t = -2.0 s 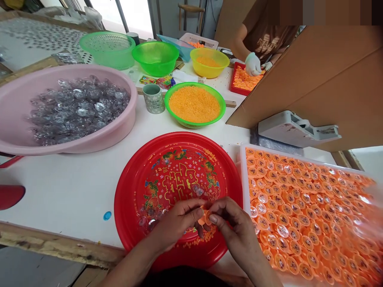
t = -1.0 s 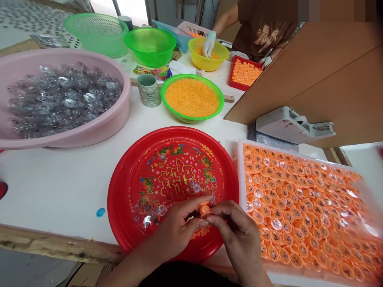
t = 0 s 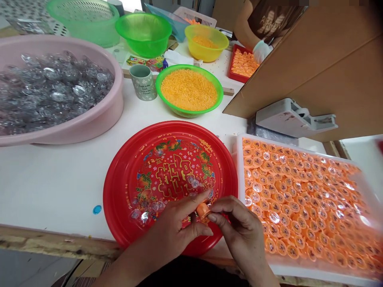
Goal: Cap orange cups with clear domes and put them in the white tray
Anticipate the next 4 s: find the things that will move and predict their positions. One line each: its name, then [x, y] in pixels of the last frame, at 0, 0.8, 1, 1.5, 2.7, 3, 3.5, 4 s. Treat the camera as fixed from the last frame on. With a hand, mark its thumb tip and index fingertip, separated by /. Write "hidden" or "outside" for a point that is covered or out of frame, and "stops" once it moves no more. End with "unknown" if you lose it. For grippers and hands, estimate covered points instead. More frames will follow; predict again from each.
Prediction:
orange cup with clear dome: [203, 210] [204, 211] [203, 211] [201, 213] [202, 202] [204, 207] [210, 215] [210, 206]
left hand: [210, 222]/[211, 190] [210, 218]/[214, 197] [211, 219]/[213, 197] [216, 225]/[216, 207] [210, 211]/[213, 193] [213, 211]/[217, 200] [214, 218]/[224, 210] [215, 214]/[213, 200]
right hand: [213, 213]/[211, 215] [215, 218]/[212, 219] [213, 219]/[211, 215] [211, 221]/[211, 222] [210, 212]/[209, 211] [211, 212]/[210, 211] [217, 217]/[218, 218] [216, 213]/[214, 206]

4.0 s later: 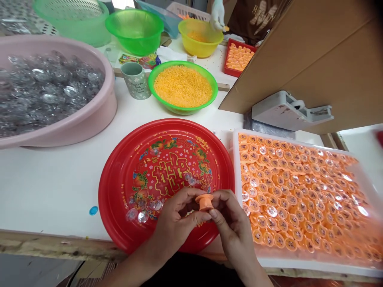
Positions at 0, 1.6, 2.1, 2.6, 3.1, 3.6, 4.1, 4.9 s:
handful of clear plastic domes: [144, 213] [144, 213] [144, 213] [144, 213] [151, 218] [140, 207] [154, 206] [147, 201]
right hand: [211, 209]/[209, 202] outside unknown

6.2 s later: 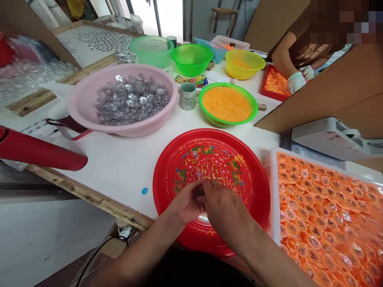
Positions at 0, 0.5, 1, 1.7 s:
handful of clear plastic domes: [186, 191] [177, 193] [183, 196] [191, 200]
right hand: [213, 193]/[205, 189] [204, 177]/[199, 178] [203, 223]/[198, 224] [201, 217]/[199, 216]

